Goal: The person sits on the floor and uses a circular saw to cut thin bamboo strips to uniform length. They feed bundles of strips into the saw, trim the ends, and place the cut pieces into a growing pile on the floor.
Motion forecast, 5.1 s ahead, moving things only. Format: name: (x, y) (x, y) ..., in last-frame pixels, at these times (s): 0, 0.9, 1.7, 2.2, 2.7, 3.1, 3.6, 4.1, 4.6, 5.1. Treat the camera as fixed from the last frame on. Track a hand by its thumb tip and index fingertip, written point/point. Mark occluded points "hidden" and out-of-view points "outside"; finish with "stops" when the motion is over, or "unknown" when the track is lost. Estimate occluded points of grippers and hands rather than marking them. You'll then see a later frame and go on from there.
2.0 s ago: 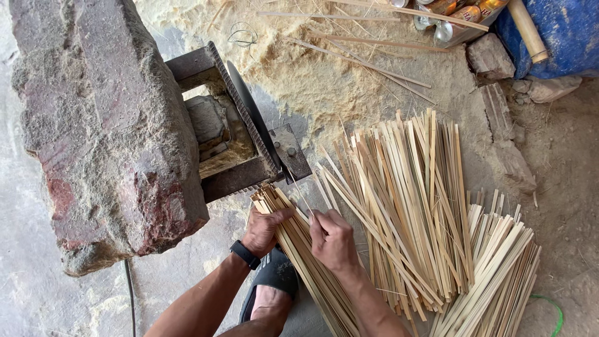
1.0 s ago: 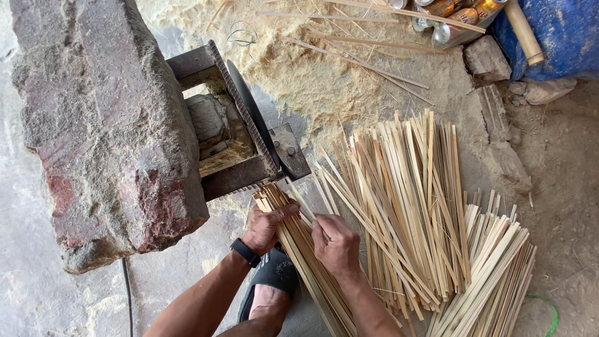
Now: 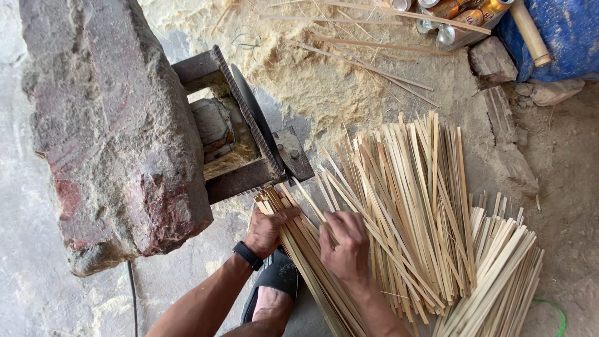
thin bamboo strip: hidden hidden hidden (320, 234) (305, 199) (321, 217) hidden hidden hidden hidden
thin bamboo strip: hidden hidden hidden hidden hidden hidden hidden hidden (319, 216) (300, 194)
right hand: (321, 220)/(323, 212) (323, 221)/(321, 215) (301, 202)/(300, 193) (324, 238)/(321, 234) (305, 203)/(306, 203) (318, 215)/(319, 212) (321, 219)/(318, 207) (321, 220)/(320, 208) (323, 227)/(320, 219) (303, 201)/(302, 197)

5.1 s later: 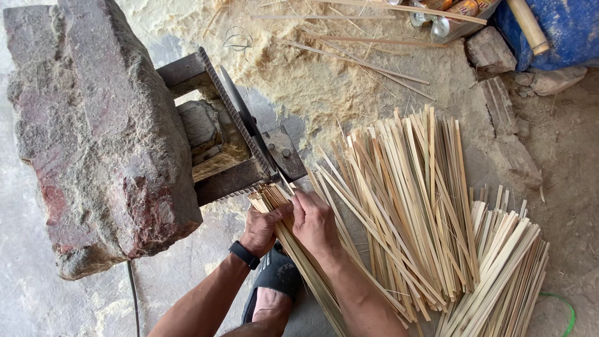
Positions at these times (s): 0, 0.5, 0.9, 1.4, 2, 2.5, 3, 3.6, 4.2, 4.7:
thin bamboo strip: hidden (317, 226) (297, 196) hidden hidden hidden hidden hidden hidden hidden
thin bamboo strip: hidden hidden hidden (310, 227) (293, 190) hidden hidden hidden hidden hidden
thin bamboo strip: hidden hidden hidden hidden hidden (309, 208) (318, 219) hidden hidden hidden
thin bamboo strip: hidden hidden hidden hidden hidden hidden hidden (314, 232) (303, 203) (321, 225)
right hand: (297, 201)/(296, 197) (318, 228)/(315, 222) (297, 201)/(295, 199) (312, 230)/(312, 218) (296, 201)/(296, 191) (312, 215)/(311, 210) (314, 213)/(315, 207) (315, 234)/(313, 233) (303, 204)/(301, 202) (317, 229)/(321, 221)

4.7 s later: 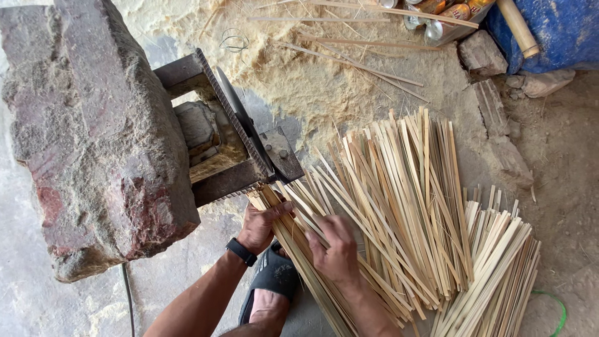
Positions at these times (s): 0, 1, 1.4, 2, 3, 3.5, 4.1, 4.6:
thin bamboo strip: hidden (305, 226) (290, 195) hidden hidden hidden hidden hidden
thin bamboo strip: hidden hidden hidden hidden (311, 229) (292, 194) hidden hidden
thin bamboo strip: hidden hidden hidden hidden hidden hidden (324, 226) (301, 205)
right hand: (313, 229)/(318, 221) (306, 226)/(303, 220) (294, 200)/(293, 194) (310, 211)/(307, 207) (313, 230)/(314, 222) (294, 202)/(294, 194) (329, 233)/(326, 221) (306, 213)/(303, 207)

